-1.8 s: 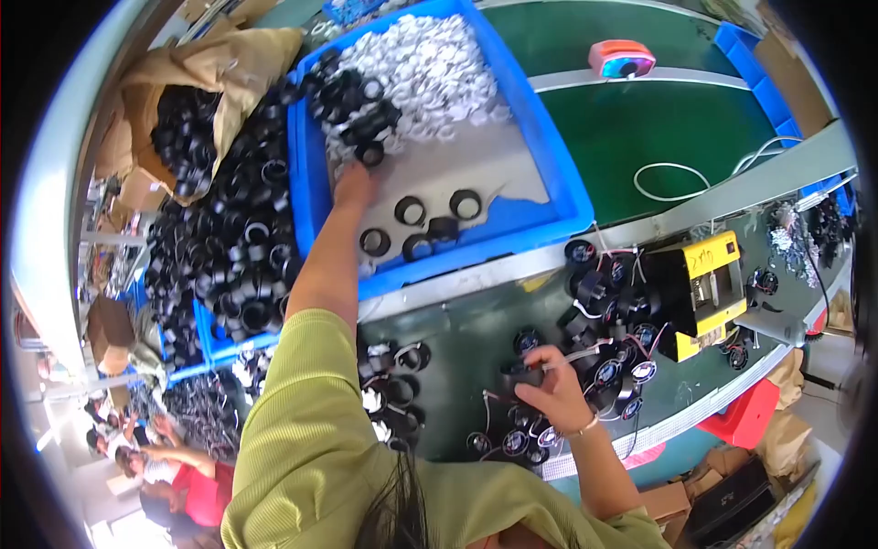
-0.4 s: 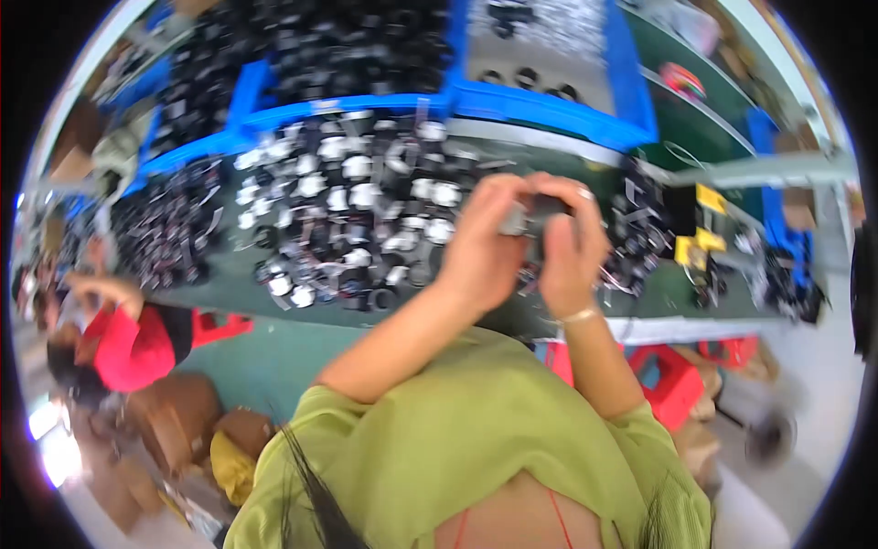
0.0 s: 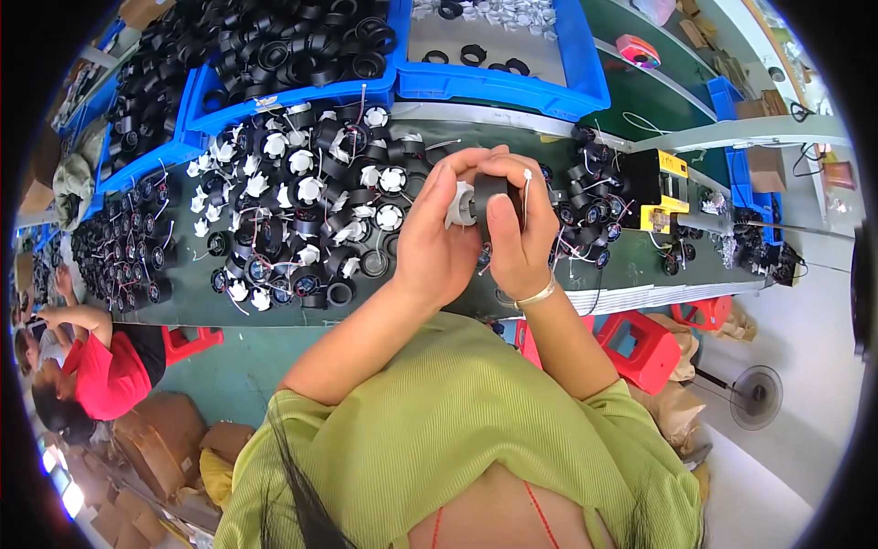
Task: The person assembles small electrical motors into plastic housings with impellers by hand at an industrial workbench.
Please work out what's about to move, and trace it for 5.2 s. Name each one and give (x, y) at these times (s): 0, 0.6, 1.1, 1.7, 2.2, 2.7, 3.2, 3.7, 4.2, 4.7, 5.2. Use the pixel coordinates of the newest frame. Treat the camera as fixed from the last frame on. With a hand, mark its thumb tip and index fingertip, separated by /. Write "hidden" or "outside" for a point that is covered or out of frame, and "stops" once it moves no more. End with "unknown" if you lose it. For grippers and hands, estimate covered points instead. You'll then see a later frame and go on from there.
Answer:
black motor housing with wires: (494, 199) (437, 227) (242, 135) hidden hidden hidden hidden hidden hidden hidden hidden
black motor housing with wires: hidden (550, 167) (530, 175) (567, 156) (598, 110) (507, 184) (501, 280) (321, 131) hidden hidden hidden
white plastic impeller: hidden hidden hidden hidden (476, 78) (461, 173) hidden hidden hidden hidden hidden
black motor housing with wires: hidden hidden hidden hidden hidden hidden hidden hidden (526, 210) (572, 181) (598, 188)
left hand: (432, 166)/(485, 152) (430, 216)/(441, 204) (257, 137)/(231, 137) (415, 12)/(415, 11) (471, 57)/(497, 70) (429, 152)/(473, 132) (478, 298)/(500, 212) (310, 133)/(295, 113) (398, 72)/(392, 51) (463, 33)/(456, 26) (485, 39)/(500, 31)
right hand: (494, 198)/(487, 168) (422, 237)/(428, 213) (524, 201)/(518, 174) (533, 186)/(546, 157) (577, 128)/(581, 100) (491, 196)/(500, 149) (488, 290)/(487, 238) (514, 219)/(518, 207) (524, 228)/(524, 205) (567, 194)/(581, 169) (611, 199)/(597, 179)

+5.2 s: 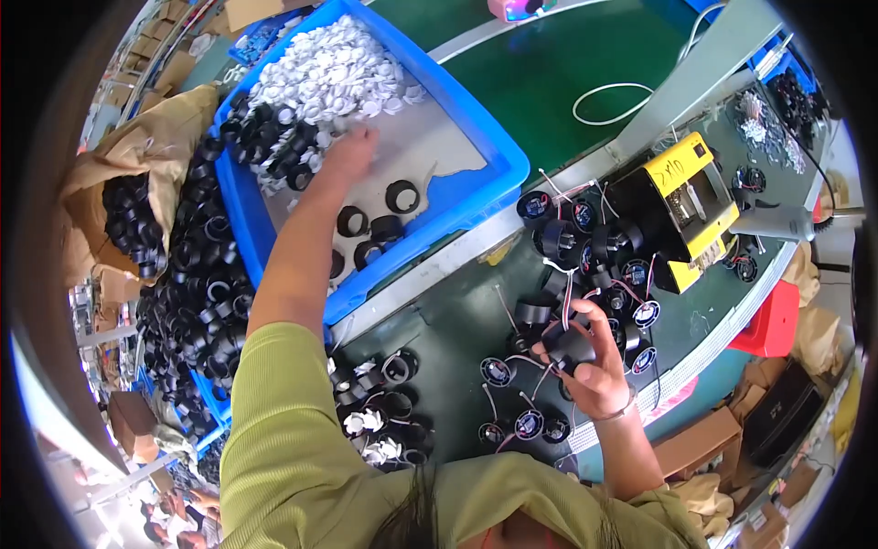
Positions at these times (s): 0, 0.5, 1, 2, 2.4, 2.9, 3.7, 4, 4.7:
black motor housing with wires: (569, 346) (452, 459) outside (245, 427) hidden hidden hidden hidden hidden
white plastic impeller: hidden (368, 425) (361, 548) hidden hidden hidden hidden hidden hidden
black motor housing with wires: hidden hidden hidden (483, 384) (497, 357) (516, 352) outside outside outside
white plastic impeller: hidden hidden hidden hidden hidden hidden (333, 526) outside outside
left hand: (367, 160)/(372, 137) (380, 422)/(379, 390) (329, 541)/(341, 527) (251, 419)/(238, 417) (253, 350)/(233, 339) (347, 149)/(342, 132) (291, 495)/(299, 495) (306, 540)/(321, 541) (335, 541)/(369, 533)
right hand: (583, 374)/(574, 305) (465, 471)/(437, 415) outside (497, 382)/(502, 362) (504, 370)/(488, 348) (501, 381)/(519, 324) outside outside outside

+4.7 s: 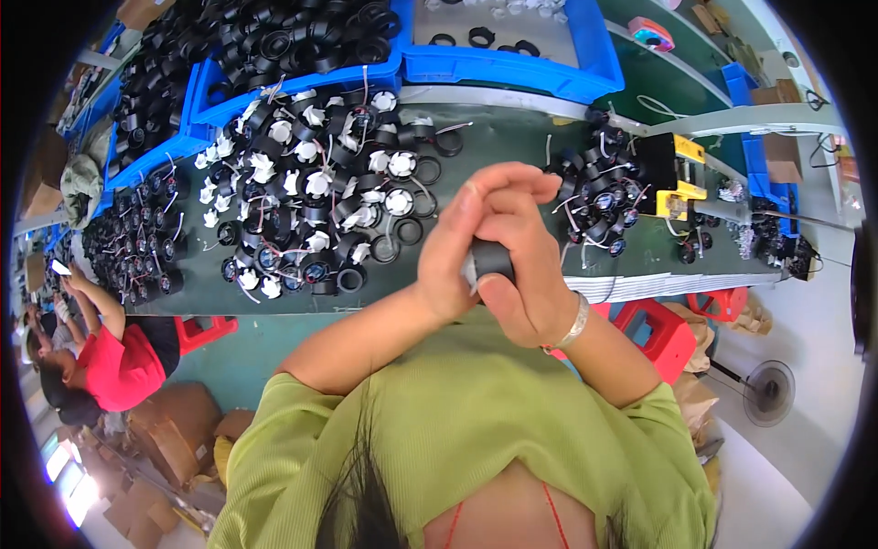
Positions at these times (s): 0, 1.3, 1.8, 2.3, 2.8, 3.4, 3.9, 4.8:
black motor housing with wires: hidden (525, 202) (520, 200) (517, 210) (499, 216) (507, 223) (514, 220) (516, 201)
left hand: (457, 161)/(524, 157) (348, 107)/(329, 89) (380, 88)/(358, 75) unknown
right hand: (478, 277)/(477, 223) (516, 218)/(518, 189) (515, 216)/(521, 187) (511, 224)/(516, 192) (494, 234)/(498, 199) (500, 241)/(506, 207) (506, 237)/(512, 204) (517, 215)/(523, 186)

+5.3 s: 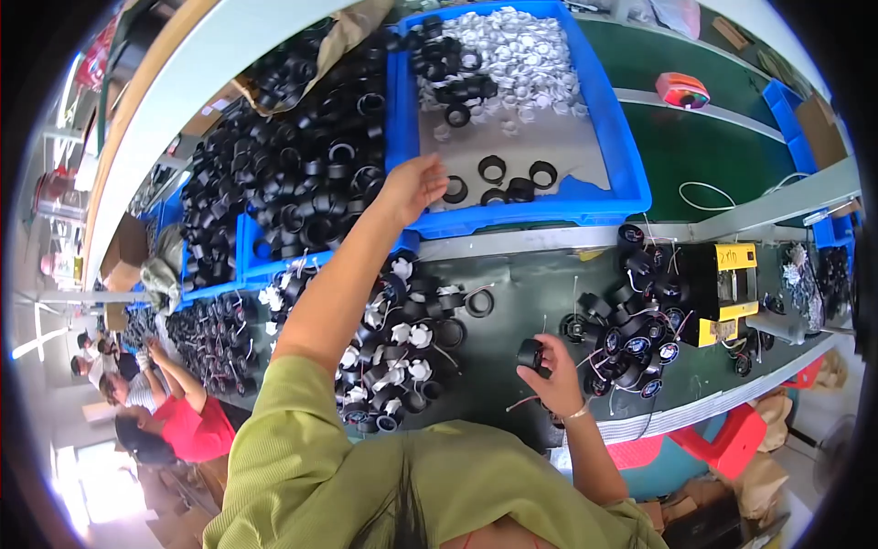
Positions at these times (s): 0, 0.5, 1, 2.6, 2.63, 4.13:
black motor housing with wires: (532, 355) (546, 354) (554, 351) (406, 492) (407, 492) (440, 490)
white plastic impeller: hidden hidden (446, 279) (388, 477) (387, 478) hidden
left hand: (432, 155)/(439, 160) (443, 144)/(439, 140) (467, 291)/(465, 265) (358, 467)/(397, 438) (358, 469)/(397, 438) (437, 496)/(426, 487)
right hand: (520, 370)/(537, 337) (534, 370)/(555, 338) (564, 351)/(565, 315) (404, 513)/(407, 464) (405, 513)/(409, 464) (447, 504)/(436, 458)

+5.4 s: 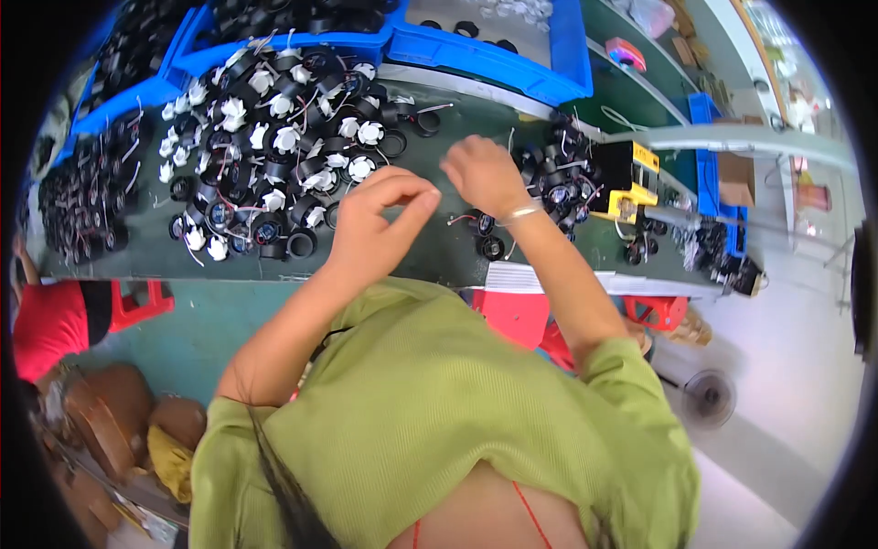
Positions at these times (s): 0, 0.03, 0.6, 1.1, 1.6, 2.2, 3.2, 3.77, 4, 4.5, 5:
black motor housing with wires: hidden hidden (480, 148) (493, 169) (488, 198) (502, 219) (590, 199) (526, 217) (523, 235) (507, 236) (479, 238)
white plastic impeller: hidden hidden (467, 129) (469, 169) (466, 209) hidden (382, 221) (446, 216) (433, 210) (411, 237) (435, 228)
left hand: (430, 199)/(429, 196) (423, 198)/(422, 195) (440, 176)/(445, 162) (455, 184)/(480, 141) (464, 227)/(483, 175) (469, 241)/(498, 213) (406, 234)/(407, 201) (464, 230)/(464, 174) (450, 225)/(452, 175) (403, 198)/(433, 196) (414, 187)/(463, 181)
right hand: (453, 164)/(462, 163) (464, 154)/(466, 155) (525, 112)/(481, 118) (528, 121)/(484, 125) (500, 172)/(477, 163) (510, 198)/(493, 183) (643, 180)/(601, 165) (582, 186)/(532, 178) (557, 224)/(525, 197) (543, 223)/(511, 200) (483, 240)/(472, 203)

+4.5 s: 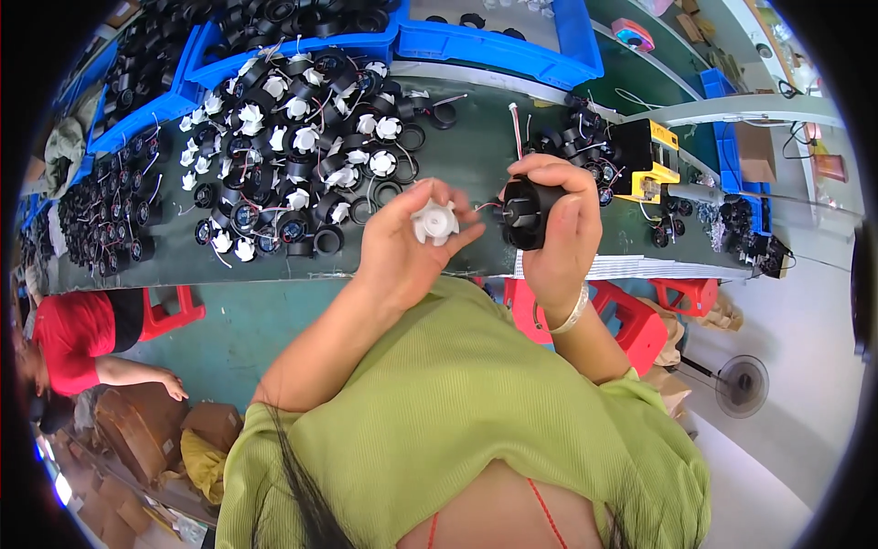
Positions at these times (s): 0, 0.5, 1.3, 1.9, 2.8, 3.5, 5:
black motor housing with wires: (531, 213) (502, 216) (430, 222) (254, 66) hidden hidden hidden
white plastic impeller: (435, 221) (458, 211) hidden hidden hidden hidden hidden
black motor housing with wires: hidden hidden hidden hidden (523, 170) (543, 141) (485, 173)
left hand: (423, 182)/(454, 180) (434, 171)/(483, 163) (415, 201)/(441, 192) (273, 65)/(253, 52) (484, 15)/(477, 5) (457, 30)/(466, 33) (456, 182)/(479, 108)
right hand: (566, 197)/(532, 177) (506, 216)/(493, 182) (423, 230)/(419, 194) (523, 213)/(529, 200) (513, 182)/(531, 158) (539, 148)/(551, 123) (478, 189)/(477, 138)

